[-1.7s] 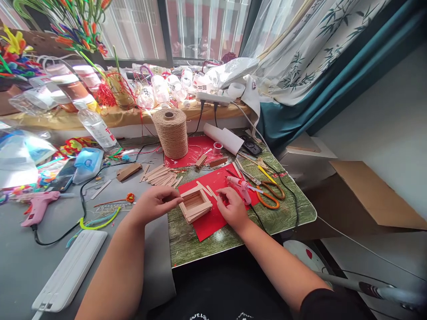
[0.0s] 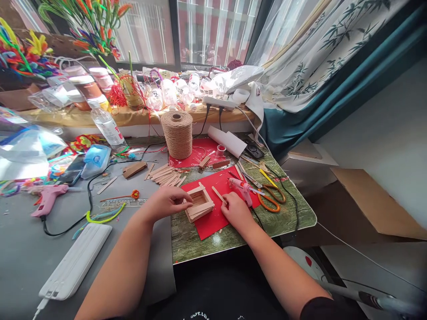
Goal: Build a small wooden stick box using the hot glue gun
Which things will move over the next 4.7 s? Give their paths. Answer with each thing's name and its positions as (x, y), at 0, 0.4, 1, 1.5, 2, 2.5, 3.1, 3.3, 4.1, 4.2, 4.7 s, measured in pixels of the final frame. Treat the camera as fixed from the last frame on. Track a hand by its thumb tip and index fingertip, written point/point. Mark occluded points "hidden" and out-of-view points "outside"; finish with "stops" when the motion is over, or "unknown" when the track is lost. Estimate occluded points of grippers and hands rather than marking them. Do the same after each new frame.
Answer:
flat wooden craft stick: (219, 196) (219, 195) (219, 195) (220, 194) (192, 191) (189, 192) (215, 193) (217, 195) (217, 195) (217, 195) hidden
flat wooden craft stick: hidden hidden (193, 185) (188, 182) (190, 195) (190, 198) (211, 191) (206, 204) (200, 215) (199, 217) (213, 192)
left hand: (191, 203)/(191, 203) (193, 208)/(192, 212) (188, 191)/(185, 196) (189, 194)/(184, 197) (191, 203)/(181, 209) (190, 205)/(183, 210) (184, 184)/(183, 183) (199, 201)/(200, 197) (197, 198)/(198, 195) (199, 201)/(201, 194) (184, 181)/(186, 183)
right hand: (226, 203)/(222, 203) (225, 203)/(221, 202) (225, 203)/(221, 201) (226, 201)/(222, 196) (198, 189)/(190, 182) (194, 194)/(190, 192) (217, 199)/(220, 200) (213, 208)/(216, 209) (199, 227)/(203, 225) (201, 229)/(199, 224) (211, 191)/(212, 184)

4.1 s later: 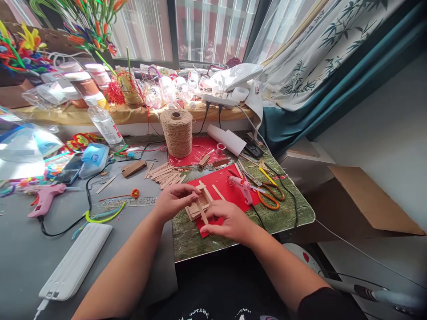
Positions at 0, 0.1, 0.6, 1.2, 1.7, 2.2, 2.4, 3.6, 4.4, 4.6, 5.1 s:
flat wooden craft stick: (219, 193) (219, 193) hidden hidden hidden hidden hidden (206, 190) (210, 192) stops
flat wooden craft stick: (202, 212) (201, 214) (214, 190) (214, 191) (213, 189) (212, 193) (216, 194) (202, 203) (190, 202) (185, 201) (189, 203)
left hand: (199, 196)/(199, 193) (201, 199)/(203, 192) (185, 179)/(187, 181) (186, 178)/(187, 180) (186, 178)/(187, 181) (186, 179)/(188, 182) (186, 179)/(188, 181) (201, 219)/(205, 185) (194, 211)/(184, 184) (191, 214)/(178, 189) (193, 215)/(183, 191)
right hand: (202, 225)/(206, 223) (204, 226)/(202, 222) (213, 189)/(213, 182) (213, 187)/(211, 179) (211, 187)/(210, 183) (209, 190)/(210, 188) (213, 189)/(212, 185) (209, 199)/(208, 198) (215, 198)/(211, 186) (217, 197)/(213, 186) (215, 199)/(209, 188)

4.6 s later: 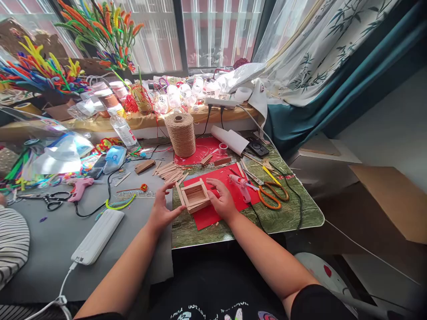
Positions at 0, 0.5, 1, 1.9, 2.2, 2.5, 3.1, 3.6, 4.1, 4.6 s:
left hand: (185, 206)/(174, 184) (187, 208)/(180, 186) (188, 209)/(186, 189) (190, 208)/(182, 187) (190, 209)/(183, 189) (190, 208)/(182, 189) (188, 208)/(184, 188) (188, 209)/(184, 186) stops

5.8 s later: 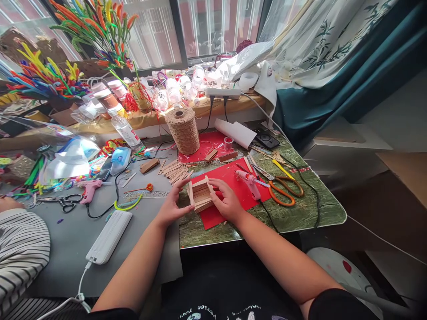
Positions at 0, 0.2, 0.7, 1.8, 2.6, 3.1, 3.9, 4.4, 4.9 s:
small wooden stick box: (202, 194) (202, 194) (202, 194) (202, 194) (201, 194) (199, 195) (185, 197) (198, 204) (194, 210)
flat wooden craft stick: (191, 194) (191, 195) (184, 191) (196, 186) (208, 185) (208, 185) (208, 185) (208, 185) hidden
left hand: (195, 207)/(189, 180) (194, 207)/(189, 181) (189, 200)/(181, 179) (190, 190)/(193, 186) (193, 194)/(188, 179) (200, 211)/(183, 189) (198, 213)/(169, 190) (204, 218)/(196, 188) (189, 183)/(190, 182)
right hand: (212, 193)/(208, 183) (212, 193)/(208, 183) (213, 193)/(209, 182) (204, 205)/(199, 199) (225, 186)/(221, 182) (205, 208)/(205, 185) (212, 201)/(209, 192) (213, 194)/(213, 187) (215, 190)/(214, 188)

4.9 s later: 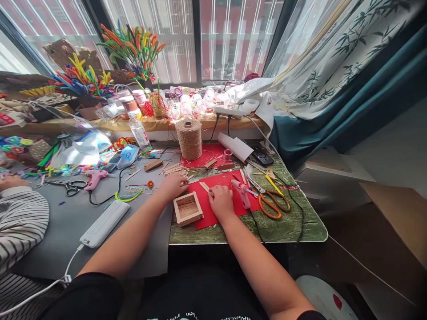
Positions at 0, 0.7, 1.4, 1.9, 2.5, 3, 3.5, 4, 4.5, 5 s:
flat wooden craft stick: (206, 188) (206, 193) (202, 195) (202, 194) (203, 193) (204, 192) (204, 190) (204, 190) (210, 199) (202, 177)
flat wooden craft stick: hidden hidden (170, 159) (168, 185) hidden hidden hidden (196, 187) (207, 188) (199, 184)
left hand: (188, 185)/(189, 184) (184, 183)/(182, 183) (167, 165)/(165, 164) (172, 190)/(166, 188) (157, 182)/(153, 183) (168, 168)/(168, 161) (196, 175)/(197, 176) (199, 188)/(199, 188) (200, 185)/(199, 186) (197, 180)/(197, 181)
right hand: (210, 194)/(209, 192) (209, 196)/(208, 194) (209, 196)/(208, 196) (209, 196)/(208, 196) (210, 196)/(208, 196) (209, 195)/(209, 194) (210, 193)/(208, 194) (206, 191)/(204, 191) (215, 203)/(216, 201) (206, 183)/(205, 186)

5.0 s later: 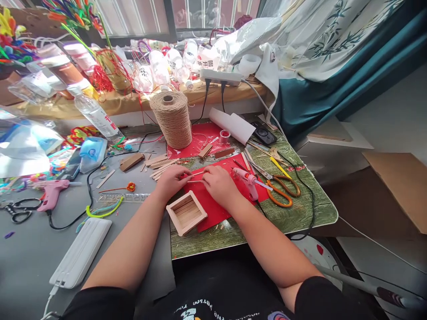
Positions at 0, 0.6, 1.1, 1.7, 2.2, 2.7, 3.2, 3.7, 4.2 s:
small wooden stick box: (186, 213) (186, 213) (186, 213) (186, 213) (186, 213) (186, 213) (186, 215) (187, 202) (212, 185)
flat wooden craft stick: (198, 173) (197, 180) (191, 173) (160, 159) (156, 162) hidden hidden hidden hidden
flat wooden craft stick: (195, 181) (193, 181) (189, 172) (158, 158) (155, 161) hidden hidden hidden hidden
left hand: (192, 177)/(192, 178) (191, 182)/(194, 182) (196, 178)/(195, 176) (166, 164)/(164, 160) (159, 172)/(145, 160) (155, 161)/(153, 150) (187, 190)/(189, 189) (186, 187)/(188, 183) (196, 189)/(199, 180)
right hand: (205, 181)/(204, 183) (202, 179)/(201, 181) (196, 177)/(197, 178) (199, 176)/(197, 176) (200, 175)/(198, 176) (199, 177)/(198, 178) (206, 179)/(205, 179) (203, 217)/(208, 198) (212, 196)/(224, 173)

